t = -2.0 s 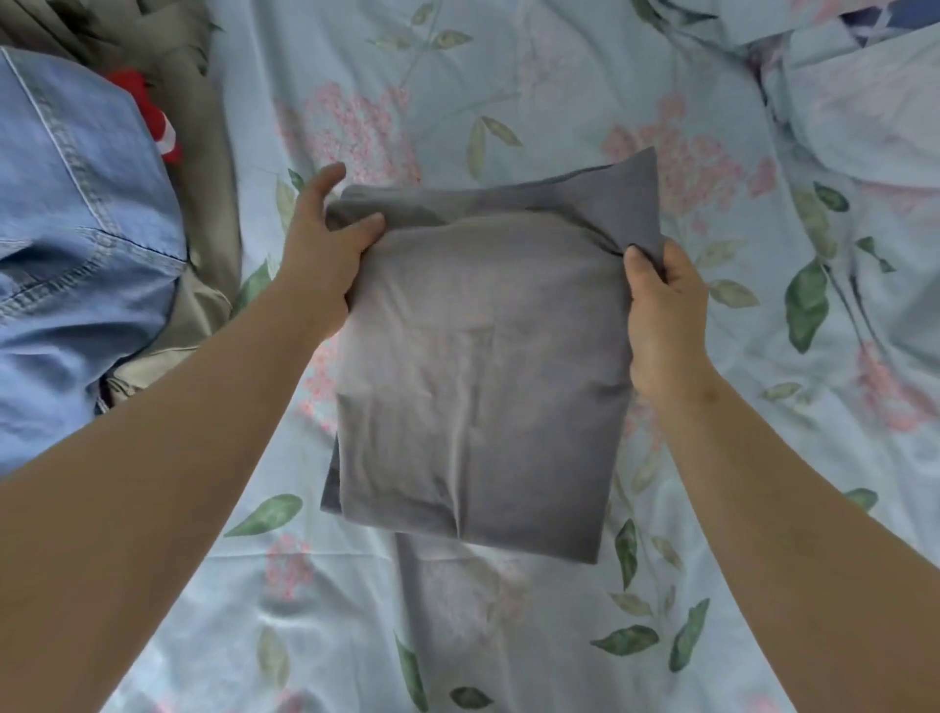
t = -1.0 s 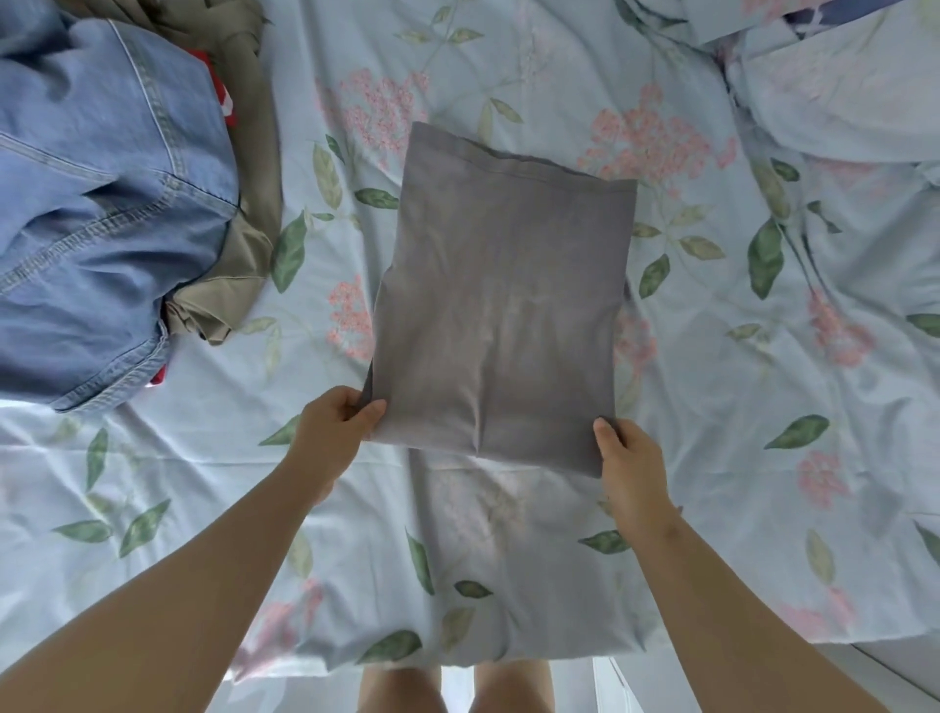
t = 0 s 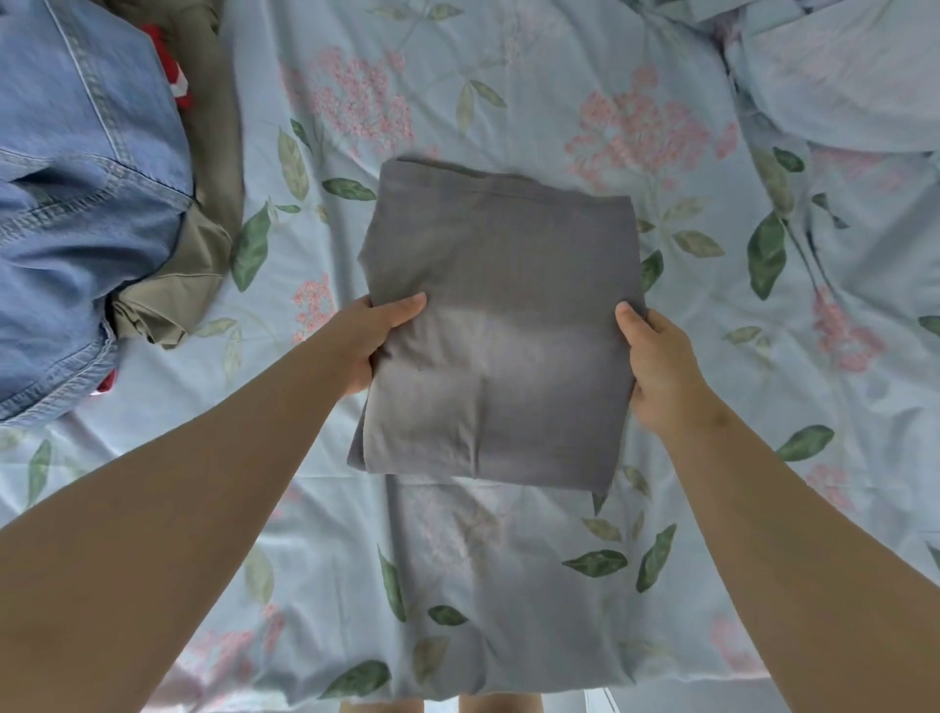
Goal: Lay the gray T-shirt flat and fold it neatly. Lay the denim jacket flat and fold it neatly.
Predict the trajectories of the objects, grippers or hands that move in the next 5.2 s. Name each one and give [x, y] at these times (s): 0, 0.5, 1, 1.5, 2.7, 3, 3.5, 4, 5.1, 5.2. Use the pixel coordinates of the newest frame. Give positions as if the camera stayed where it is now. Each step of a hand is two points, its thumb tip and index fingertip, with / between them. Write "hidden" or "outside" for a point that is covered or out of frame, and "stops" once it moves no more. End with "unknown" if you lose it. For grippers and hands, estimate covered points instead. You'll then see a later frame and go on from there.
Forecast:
gray T-shirt: [499, 329] [475, 313] [474, 441] [472, 448] [767, 278] stops
blue denim jacket: [81, 198] [81, 198] [81, 198] [81, 198] [81, 198] [81, 198] [81, 198] [81, 198] outside outside
left hand: [430, 297]/[426, 300] [320, 296]/[346, 323] [373, 438]/[362, 437] [393, 429]/[358, 437] [743, 254]/[656, 223] [618, 287]/[597, 247] outside outside outside outside
right hand: [614, 305]/[597, 309] [628, 315]/[609, 334] [569, 435]/[578, 437] [569, 422]/[570, 426] outside [779, 325]/[808, 285] [103, 357]/[146, 287] outside outside outside

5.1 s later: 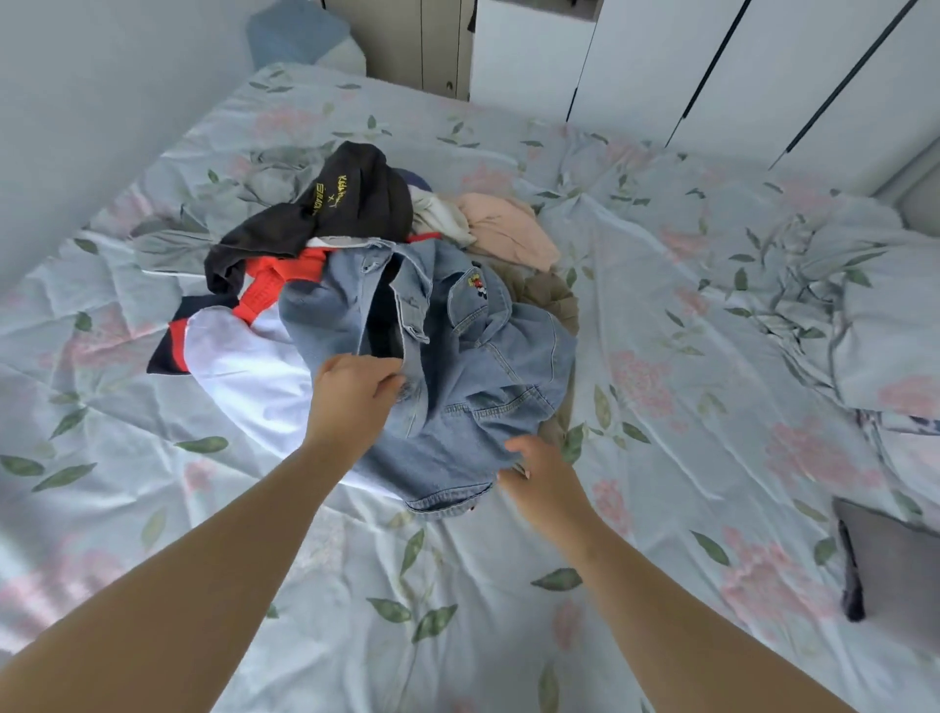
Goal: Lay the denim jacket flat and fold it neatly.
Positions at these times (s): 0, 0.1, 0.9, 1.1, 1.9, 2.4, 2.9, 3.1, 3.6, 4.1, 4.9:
blue denim jacket: [438, 368] [442, 368] [454, 379] [452, 377] [487, 450] [472, 461] [475, 484] [475, 491] [469, 492] [472, 485] [461, 491]
left hand: [389, 379]/[378, 399] [425, 370]/[417, 384] [604, 595]/[617, 582] [582, 592]/[592, 577] [470, 390]/[424, 356] [494, 470]/[493, 497] [470, 433]/[437, 385] [457, 429]/[452, 423] [306, 415]/[288, 419] [444, 413]/[447, 415] [402, 408]/[400, 383]
right hand: [501, 464]/[503, 438] [531, 467]/[529, 439] [637, 496]/[623, 510] [589, 480]/[582, 480] [586, 510]/[582, 496] [489, 405]/[508, 372] [513, 564]/[509, 561] [528, 452]/[523, 446] [507, 409]/[528, 381] [527, 414]/[531, 404] [512, 414]/[526, 405]

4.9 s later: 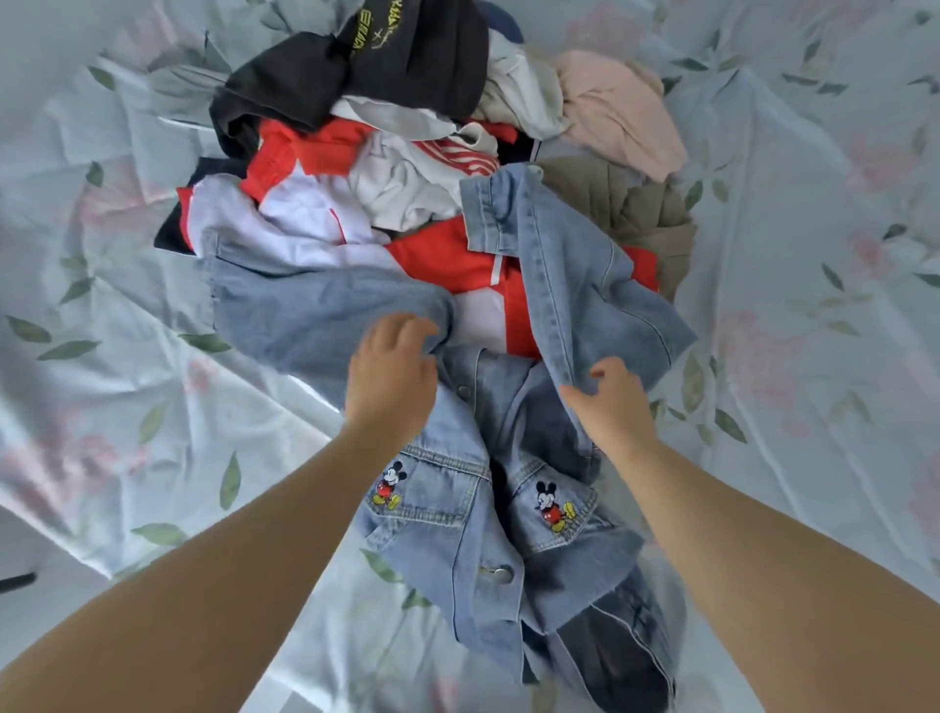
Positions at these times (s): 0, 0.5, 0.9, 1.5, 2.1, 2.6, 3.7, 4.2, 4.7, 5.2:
blue denim jacket: [492, 434] [495, 457] [477, 483] [481, 498] [469, 553] [467, 573] outside outside outside outside
left hand: [420, 355]/[423, 321] [463, 402]/[458, 375] [450, 458]/[460, 447] [465, 456]/[490, 397] [426, 498]/[408, 434] [448, 509]/[416, 490] outside outside outside outside
right hand: [567, 382]/[589, 372] [680, 444]/[700, 420] [528, 427]/[513, 410] [523, 501]/[544, 503] [506, 513]/[533, 454] [527, 526]/[545, 520] unknown

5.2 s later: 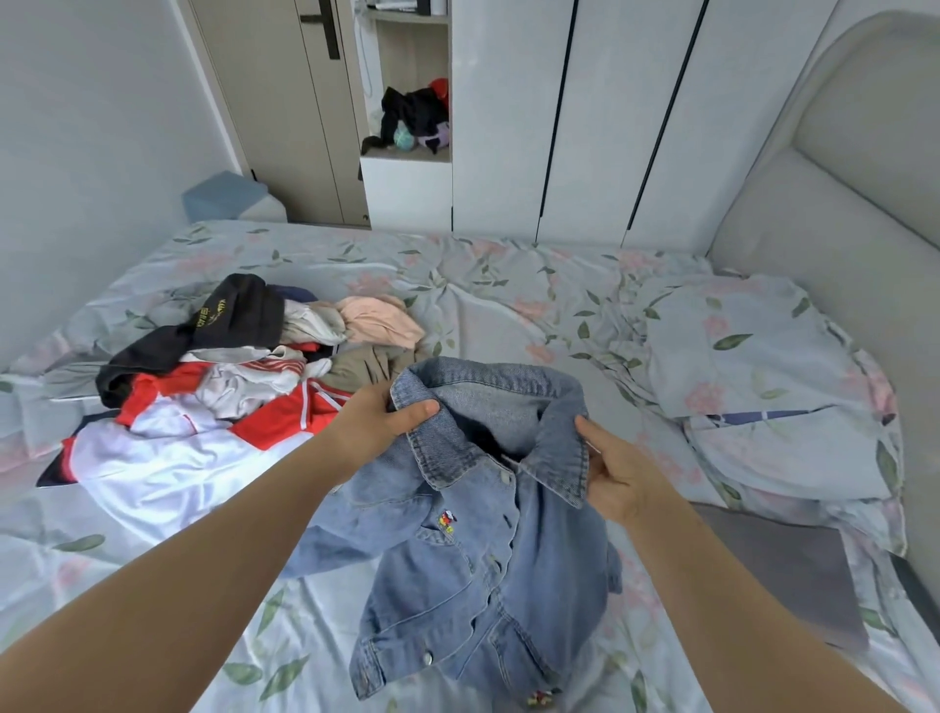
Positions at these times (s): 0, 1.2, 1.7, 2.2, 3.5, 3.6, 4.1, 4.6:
blue denim jacket: [485, 544] [434, 577] [428, 581] hidden [449, 514] [462, 479] [478, 503] [469, 525]
left hand: [435, 403]/[436, 400] [376, 438]/[383, 425] [316, 375]/[282, 387] outside [360, 339]/[360, 347] [380, 312]/[378, 319] [461, 444]/[452, 414] [473, 524]/[466, 488]
right hand: [562, 421]/[554, 419] [486, 496]/[466, 466] [522, 412]/[541, 407] [431, 95]/[671, 158] [585, 361]/[593, 381] [588, 332]/[596, 351] [594, 451]/[600, 441] [585, 508]/[601, 515]

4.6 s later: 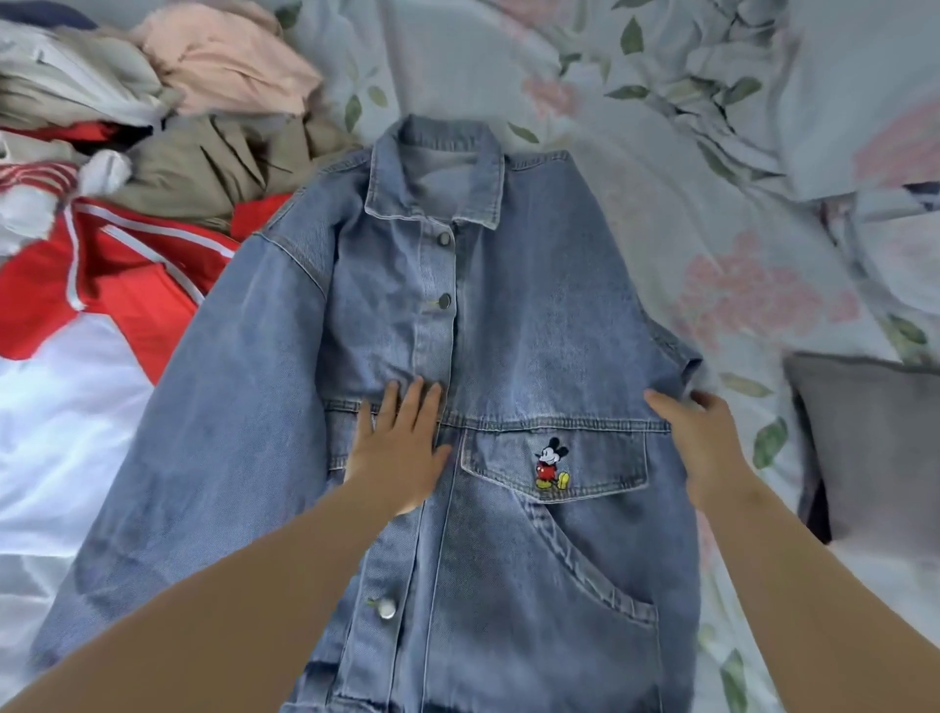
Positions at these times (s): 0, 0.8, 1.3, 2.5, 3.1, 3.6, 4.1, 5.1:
blue denim jacket: [441, 434] [391, 441] [400, 444] [441, 426] [513, 409] [445, 424] [444, 440] [422, 452]
left hand: [446, 434]/[429, 375] [393, 400]/[392, 403] [399, 347]/[402, 358] [533, 411]/[553, 333] [589, 372]/[588, 334] [503, 544]/[506, 500] [444, 630]/[447, 575] outside
right hand: [642, 391]/[666, 392] [554, 415]/[543, 399] [684, 368]/[661, 378] outside outside [632, 640]/[632, 613] [714, 679]/[729, 625] [279, 574]/[307, 544]

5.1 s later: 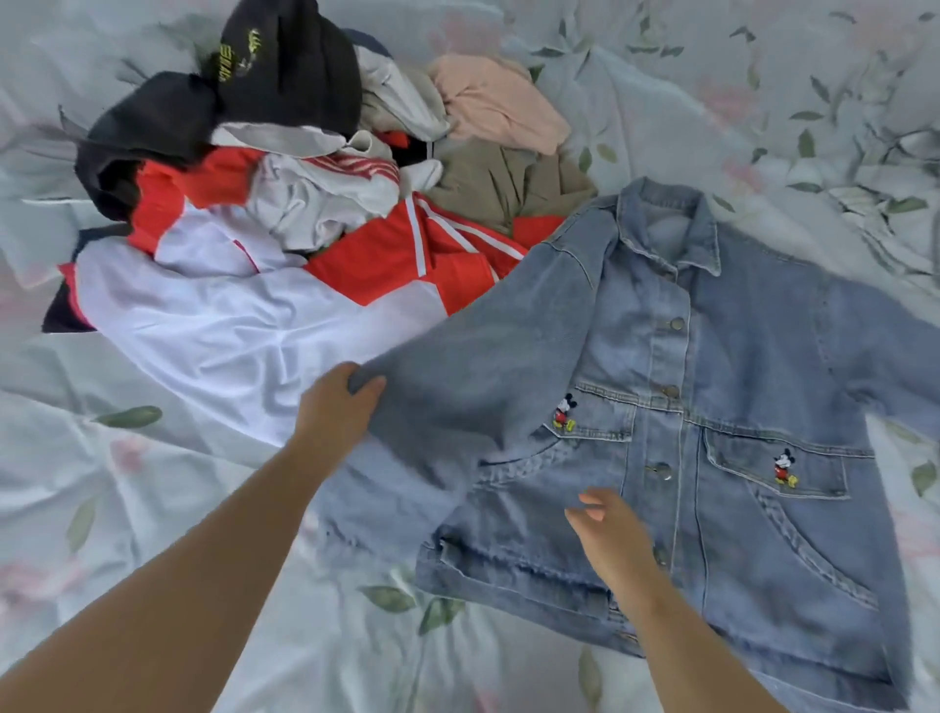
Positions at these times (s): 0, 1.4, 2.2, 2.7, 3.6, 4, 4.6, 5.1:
blue denim jacket: [668, 434] [723, 372] [677, 406] [671, 393] [639, 421] [670, 396] [709, 370] [673, 389]
left hand: [375, 371]/[365, 387] [716, 190]/[707, 165] [557, 224]/[547, 221] [561, 295]/[537, 254] [682, 376]/[679, 341] [626, 266]/[622, 280] [577, 218]/[596, 232] [524, 276]/[526, 271]
right hand: [571, 503]/[575, 488] [799, 294]/[760, 312] [750, 362]/[747, 371] [807, 347]/[815, 350] outside/[929, 388] [758, 389]/[737, 371] [739, 298]/[734, 256] [767, 371]/[773, 351]

